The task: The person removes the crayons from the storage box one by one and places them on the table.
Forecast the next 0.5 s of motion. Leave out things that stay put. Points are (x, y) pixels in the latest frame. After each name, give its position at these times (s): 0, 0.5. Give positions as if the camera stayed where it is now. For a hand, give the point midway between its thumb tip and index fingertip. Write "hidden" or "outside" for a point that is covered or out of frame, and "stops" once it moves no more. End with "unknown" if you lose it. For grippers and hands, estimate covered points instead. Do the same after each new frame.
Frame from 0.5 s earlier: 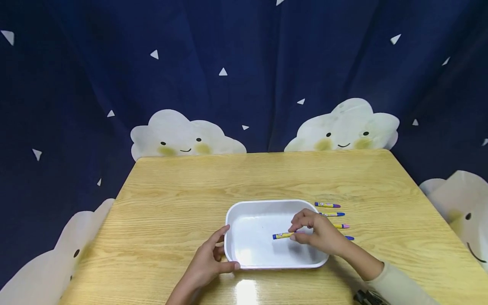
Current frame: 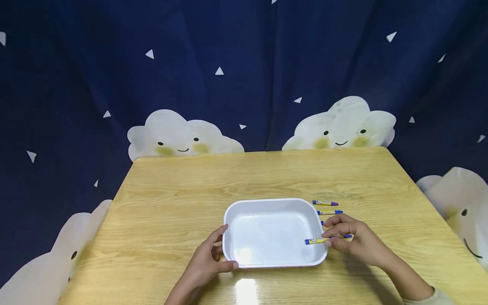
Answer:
yellow-wrapped crayon with blue end: (317, 241) (343, 249)
right hand: (327, 241) (352, 248)

